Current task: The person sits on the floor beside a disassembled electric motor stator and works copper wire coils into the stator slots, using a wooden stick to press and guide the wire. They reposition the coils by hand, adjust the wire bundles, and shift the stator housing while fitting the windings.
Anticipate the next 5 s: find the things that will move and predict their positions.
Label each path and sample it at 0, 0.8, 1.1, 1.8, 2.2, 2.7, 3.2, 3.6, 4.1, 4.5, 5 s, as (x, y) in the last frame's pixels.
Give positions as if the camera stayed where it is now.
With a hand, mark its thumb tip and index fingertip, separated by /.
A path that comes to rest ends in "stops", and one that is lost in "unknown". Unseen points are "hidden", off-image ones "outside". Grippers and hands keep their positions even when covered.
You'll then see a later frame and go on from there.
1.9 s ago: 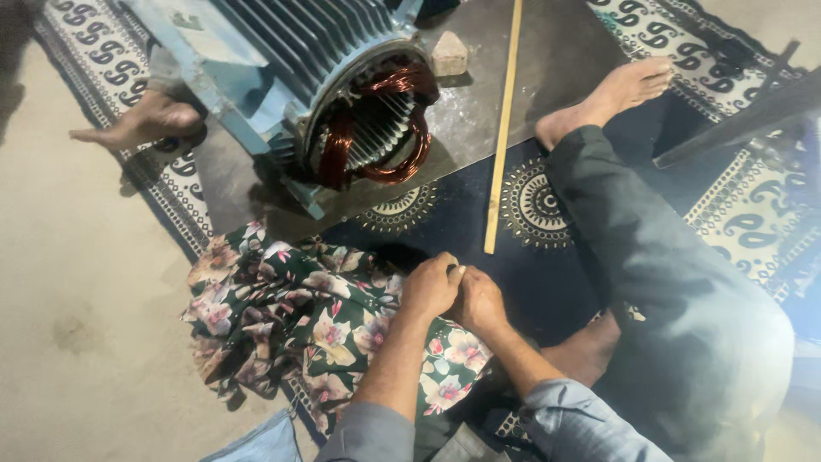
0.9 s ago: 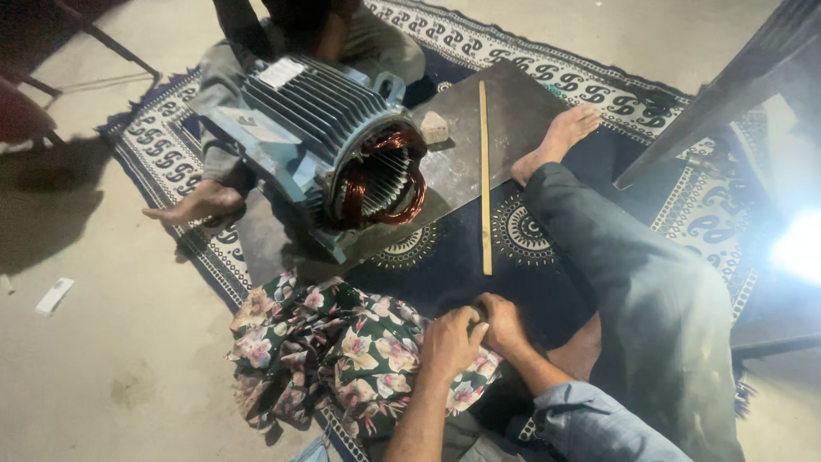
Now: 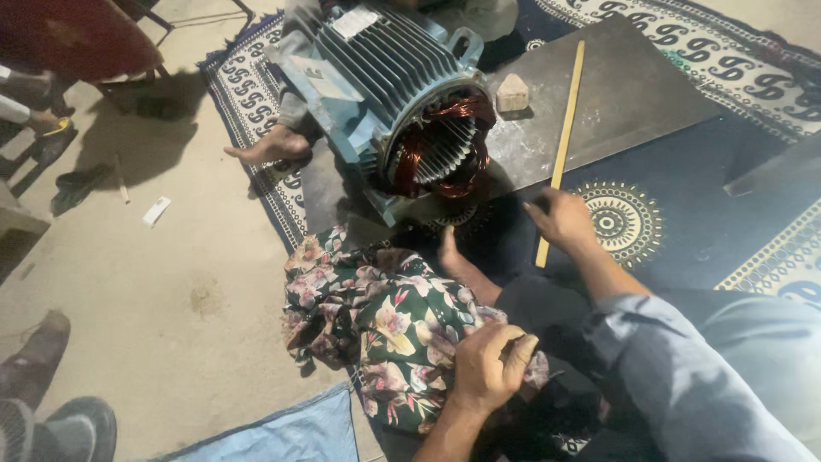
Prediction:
floral cloth: (391, 327) (411, 330) (258, 344) (270, 369) (204, 440) outside hidden hidden hidden hidden hidden
left hand: (532, 340)/(523, 338) (395, 280)/(392, 280) (84, 394)/(103, 368) (308, 361)/(262, 365) outside (258, 435)/(237, 430) (397, 200)/(402, 202) (448, 208)/(436, 209) (446, 216)/(436, 218) (452, 217)/(455, 229) (446, 202)/(451, 214)
right hand: (526, 206)/(539, 202) (508, 261)/(517, 253) (511, 260)/(519, 252) (504, 281)/(510, 271) (496, 282)/(501, 277) (458, 313)/(484, 296) (469, 330)/(488, 320) (457, 217)/(479, 232) (454, 211)/(461, 221) (457, 210)/(454, 210) (466, 228)/(475, 233)

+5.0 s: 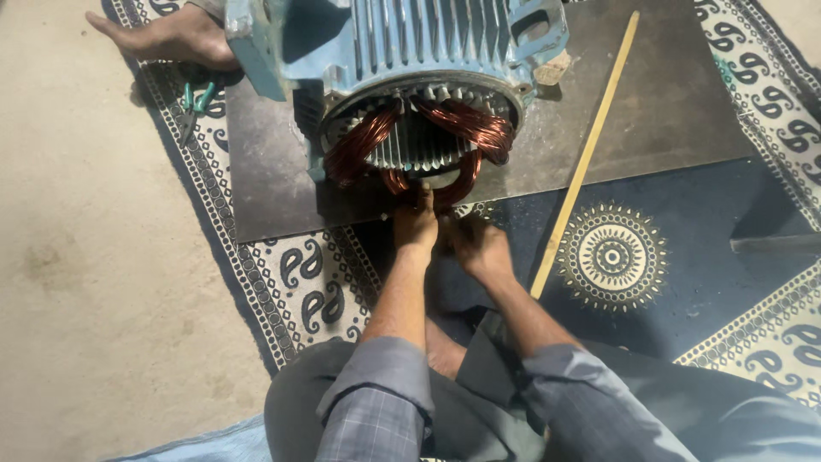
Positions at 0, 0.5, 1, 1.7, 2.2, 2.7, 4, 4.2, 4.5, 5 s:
left hand: (428, 179)/(427, 189) (432, 174)/(434, 200) (415, 192)/(398, 208) (498, 145)/(498, 105) (502, 126)/(495, 120) (507, 107)/(478, 99) (503, 153)/(488, 95) (420, 171)/(410, 144) (275, 177)/(276, 176) (351, 189)/(352, 185)
right hand: (448, 219)/(456, 225) (467, 136)/(508, 104) (496, 128)/(491, 108) (491, 158)/(505, 112) (491, 165)/(500, 117) (456, 290)/(466, 272) (444, 297)/(453, 284) (445, 304)/(451, 289) stops

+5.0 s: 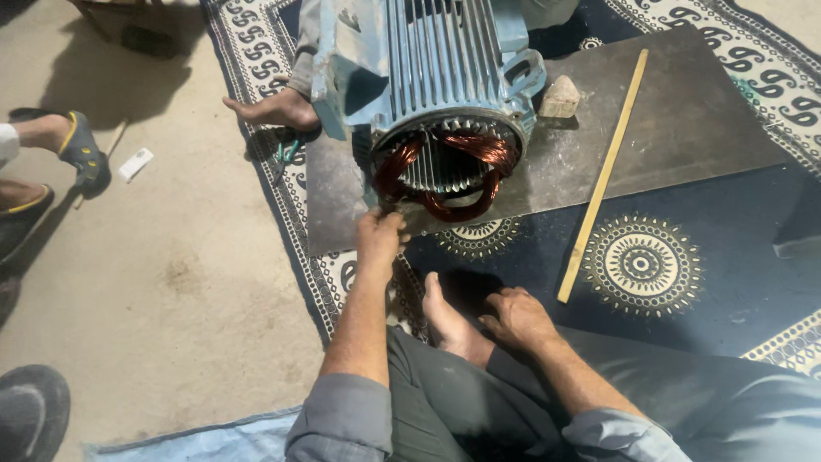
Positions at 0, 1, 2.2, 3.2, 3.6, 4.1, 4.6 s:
left hand: (398, 215)/(399, 212) (327, 230)/(322, 211) (309, 232)/(297, 212) (384, 236)/(385, 225) (390, 239)/(388, 230) (390, 241)/(386, 233) (418, 245)/(395, 204)
right hand: (484, 319)/(492, 303) (433, 280)/(431, 265) (432, 240)/(424, 229) (465, 316)/(472, 322) stops

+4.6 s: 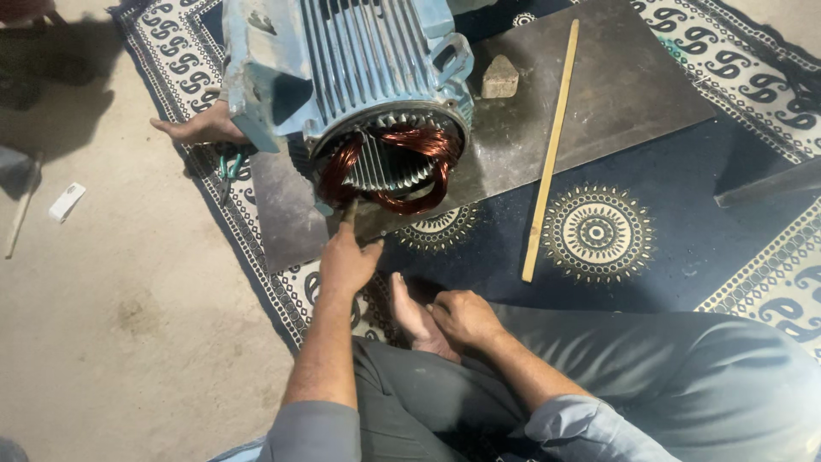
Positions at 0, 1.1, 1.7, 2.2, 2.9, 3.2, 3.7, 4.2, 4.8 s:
left hand: (377, 242)/(348, 204) (383, 237)/(347, 221) (382, 235)/(337, 187) (384, 235)/(344, 207) (374, 244)/(332, 196) (371, 245)/(323, 198) (364, 255)/(324, 197) (360, 257)/(314, 202) (365, 258)/(322, 201)
right hand: (431, 308)/(440, 311) (430, 309)/(440, 312) (431, 309)/(439, 312) (430, 308)/(438, 311) (421, 313)/(426, 313) (407, 311)/(408, 309) (396, 307)/(394, 312) (392, 296)/(393, 292) (373, 322)/(381, 302)

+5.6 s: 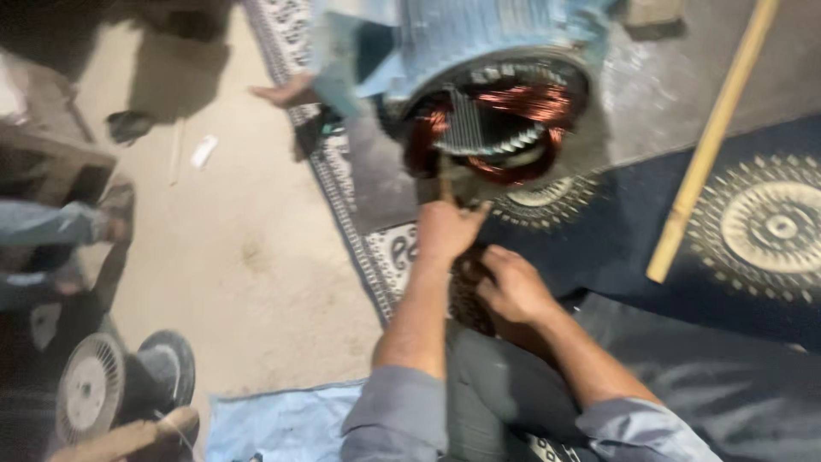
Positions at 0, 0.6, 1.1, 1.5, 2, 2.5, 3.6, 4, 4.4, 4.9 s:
left hand: (489, 206)/(460, 207) (450, 174)/(437, 169) (440, 170)/(430, 168) (443, 171)/(430, 167) (444, 171)/(434, 167) (441, 172)/(429, 166) (442, 173)/(429, 168) (446, 178)/(433, 172) (454, 182)/(442, 176) (461, 176)/(440, 174)
right hand: (484, 285)/(488, 271) (480, 270)/(480, 249) (489, 258)/(490, 231) (492, 251)/(499, 233) (494, 258)/(498, 236) (493, 260)/(499, 236) (522, 281)/(533, 268) (521, 282)/(531, 271) (524, 279)/(533, 270) (529, 267)/(535, 258)

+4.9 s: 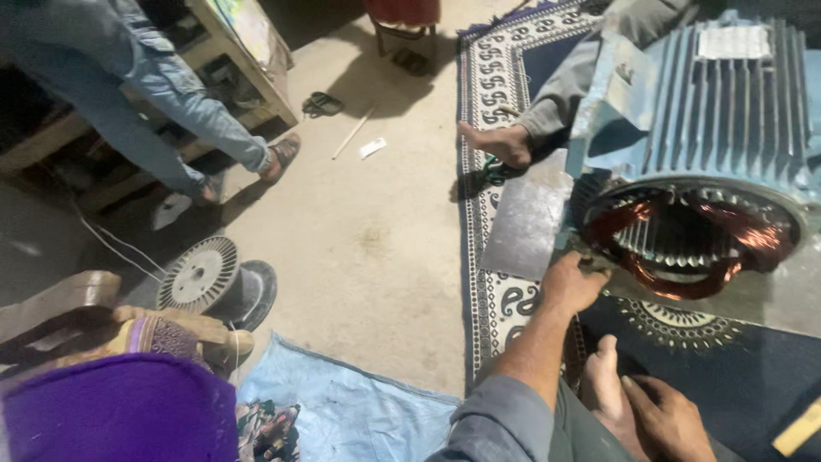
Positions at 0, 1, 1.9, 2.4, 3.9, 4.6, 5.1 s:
long wooden stick: (802, 429) (802, 429) (802, 429) outside outside outside outside
blue motor stator with copper coils: (699, 151) (699, 151) (699, 151) (699, 151) (699, 151) (700, 168) (699, 178)
left hand: (611, 271)/(585, 260) (615, 279)/(595, 268) (584, 245)/(574, 243) (579, 234)/(569, 237) (571, 241)/(565, 240) (570, 220)/(565, 232) (563, 152)/(571, 133)
right hand: (630, 383)/(634, 380) (632, 384)/(638, 381) (631, 386)/(636, 383) (762, 388)/(807, 384) outside (809, 148)/outside outside

